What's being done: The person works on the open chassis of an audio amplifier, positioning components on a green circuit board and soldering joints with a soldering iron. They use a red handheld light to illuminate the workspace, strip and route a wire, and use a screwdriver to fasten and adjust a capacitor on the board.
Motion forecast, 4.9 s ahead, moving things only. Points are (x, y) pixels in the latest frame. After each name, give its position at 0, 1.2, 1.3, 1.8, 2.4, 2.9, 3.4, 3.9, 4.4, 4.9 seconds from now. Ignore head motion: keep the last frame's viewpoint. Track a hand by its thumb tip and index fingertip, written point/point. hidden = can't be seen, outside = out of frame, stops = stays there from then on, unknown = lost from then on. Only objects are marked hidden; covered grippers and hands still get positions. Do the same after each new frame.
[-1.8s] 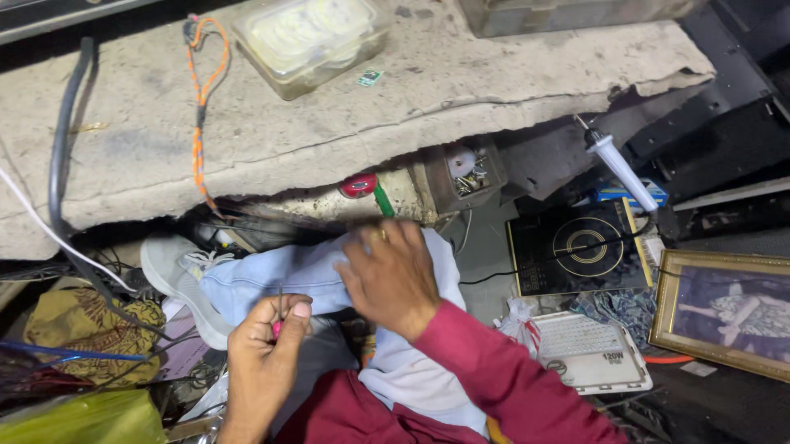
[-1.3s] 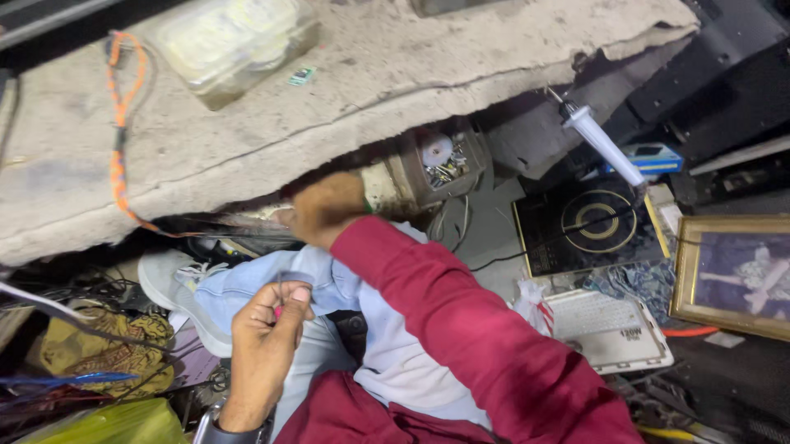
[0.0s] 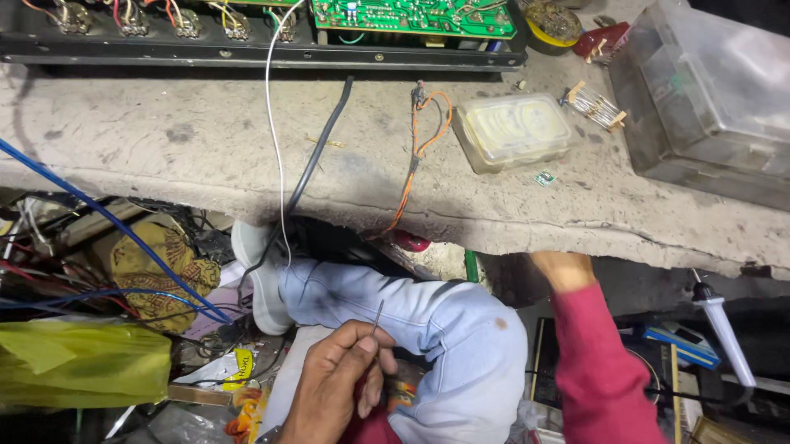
small pink-handled screwdriver: (373, 332) (363, 346) (362, 348) (358, 352) (362, 362) (361, 363) (381, 401) (380, 383) stops
small thin metal blade: hidden (398, 334) (398, 337) (391, 338) (389, 343) (381, 366) (446, 306) (395, 370) (404, 367) (398, 374)
left hand: (368, 341)/(388, 346) (392, 342)/(392, 346) (392, 342)/(392, 346) (387, 344)/(378, 350) (384, 371)/(375, 358) (347, 384)/(370, 371) (357, 405)/(383, 392) (361, 406)/(378, 382) (362, 406)/(381, 388) (360, 406)/(382, 375)
right hand: (530, 216)/(532, 216) (417, 348)/(414, 359) (417, 352)/(412, 368) (408, 352)/(413, 378) (411, 351)/(416, 380) (410, 380)/(414, 406) (448, 334)/(447, 372) (424, 361)/(429, 396) (424, 365)/(434, 403) (423, 377)/(439, 419)

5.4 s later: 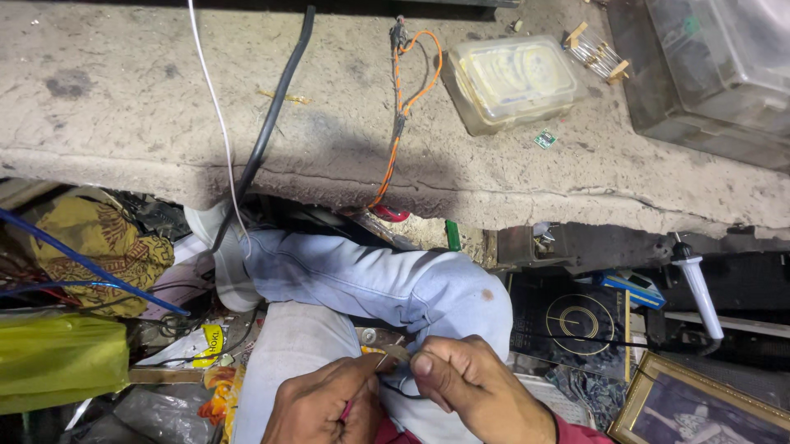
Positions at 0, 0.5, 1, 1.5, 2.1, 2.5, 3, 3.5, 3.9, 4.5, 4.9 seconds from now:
small pink-handled screwdriver: (353, 398) (350, 395) (349, 386) (348, 386) (345, 385) (340, 382) (338, 381) (364, 360) (360, 364) (364, 365) (365, 369)
small thin metal blade: (399, 354) (391, 364) (385, 364) (386, 366) (385, 362) (433, 304) (427, 311) (415, 308) (388, 355) (391, 352) (391, 360)
left hand: (362, 383)/(380, 357) (364, 379)/(375, 357) (361, 375)/(373, 355) (363, 382)/(368, 361) (364, 372)/(363, 354) (361, 371)/(360, 354) (360, 368)/(358, 355) (357, 371)/(356, 355) (352, 374)/(354, 358) (361, 374)/(361, 359) (365, 371)/(363, 357)
right hand: (423, 355)/(440, 394) (417, 372)/(433, 397) (411, 374)/(422, 397) (410, 372)/(412, 393) (411, 370)/(411, 389) (438, 322)/(442, 361) (435, 324)/(440, 364) (432, 301)/(434, 338) (410, 363)/(424, 397) (422, 342)/(429, 375) (416, 369)/(424, 393)

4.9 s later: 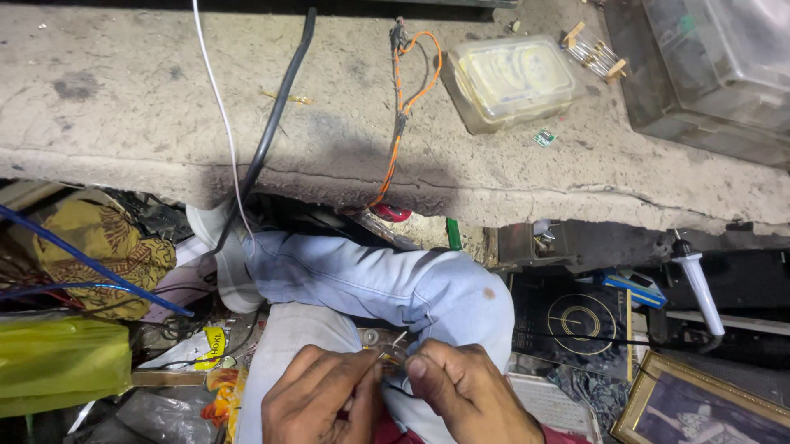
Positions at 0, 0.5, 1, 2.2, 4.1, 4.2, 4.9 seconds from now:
small pink-handled screwdriver: (372, 366) (384, 347) (352, 377) (383, 356) hidden (563, 195) outside
left hand: (371, 368)/(370, 354) (375, 362)/(370, 349) (374, 366)/(373, 352) (372, 376)/(384, 375) unknown
right hand: (422, 366)/(430, 390) (428, 365)/(440, 398) (420, 365)/(434, 393) (420, 347)/(429, 375) (536, 275)/(504, 244) (554, 246)/(519, 215) unknown

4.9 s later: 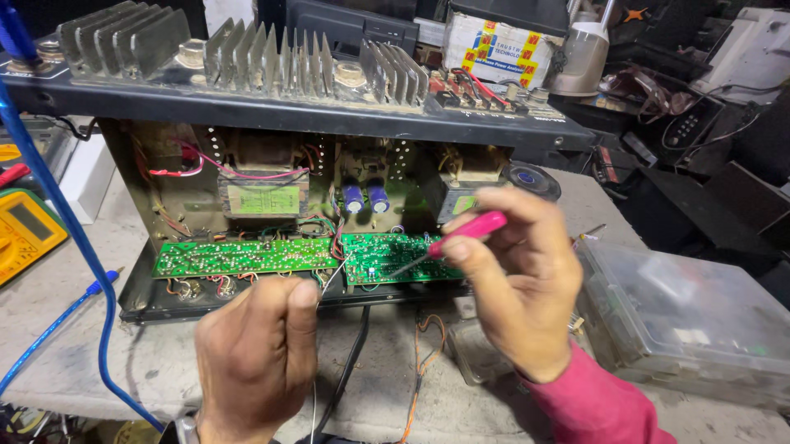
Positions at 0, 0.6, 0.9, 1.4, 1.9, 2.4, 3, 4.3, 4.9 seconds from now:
small pink-handled screwdriver: (444, 245) (424, 278) (418, 278) (417, 283) stops
left hand: (311, 284)/(298, 298) (316, 268)/(316, 257) (316, 270)/(317, 262) (325, 277)/(324, 250) (374, 308)/(362, 232) (398, 340)/(371, 225) stops
right hand: (464, 243)/(496, 197) (437, 283)/(439, 271) (429, 286)/(430, 274) (428, 291)/(434, 275) stops

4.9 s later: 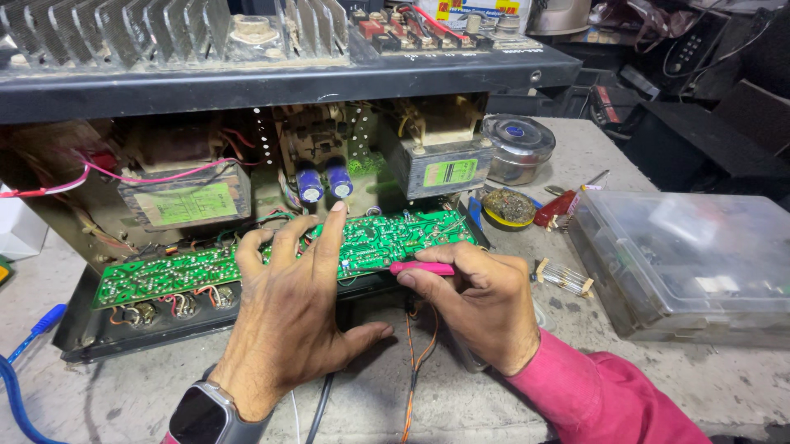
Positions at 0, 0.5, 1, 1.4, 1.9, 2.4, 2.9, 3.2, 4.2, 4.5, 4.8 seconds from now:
small pink-handled screwdriver: (401, 268) (407, 259) (352, 211) (348, 212) (326, 213) (328, 211) (325, 210) (327, 212) (338, 228) stops
left hand: (389, 335)/(334, 205) (389, 337)/(329, 210) (378, 333)/(314, 212) (375, 330)/(314, 209) (378, 327)/(312, 211) (377, 325)/(306, 207) (374, 324)/(302, 206) (375, 320)/(305, 210) (393, 324)/(324, 216) (393, 328)/(324, 213) (392, 328)/(317, 210)
right hand: (408, 277)/(416, 259) (420, 263)/(426, 239) (352, 196)/(367, 164) (340, 196)/(355, 168) (315, 195)/(318, 159) (321, 183)/(305, 149) (322, 186)/(304, 154) (322, 188)/(304, 152) (334, 214)/(308, 169) (333, 211)/(309, 166) (341, 211)/(313, 164)

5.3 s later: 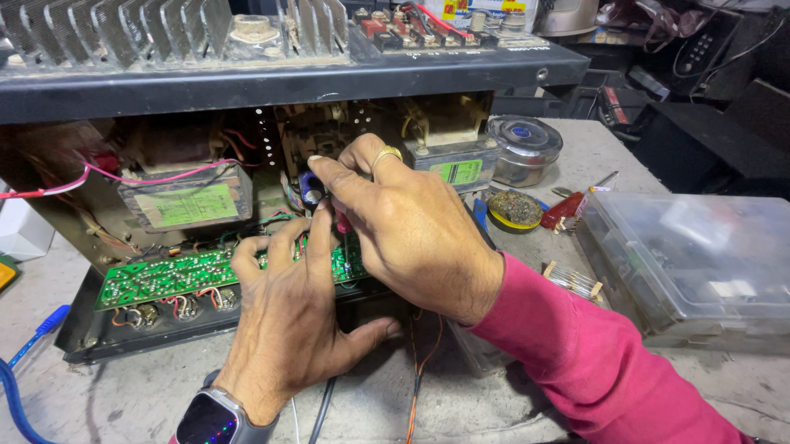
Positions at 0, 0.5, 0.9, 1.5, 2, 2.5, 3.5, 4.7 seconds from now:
left hand: (391, 333)/(316, 210) (400, 424)/(300, 278) outside/(317, 300) (397, 349)/(330, 214) (401, 344)/(334, 208) (398, 341)/(336, 210) stops
right hand: (348, 212)/(317, 164) (362, 211)/(325, 158) (369, 213)/(326, 162) (357, 219)/(329, 166) (356, 219)/(328, 167) (356, 220)/(328, 167) (346, 225)/(325, 170) (351, 228)/(324, 172)

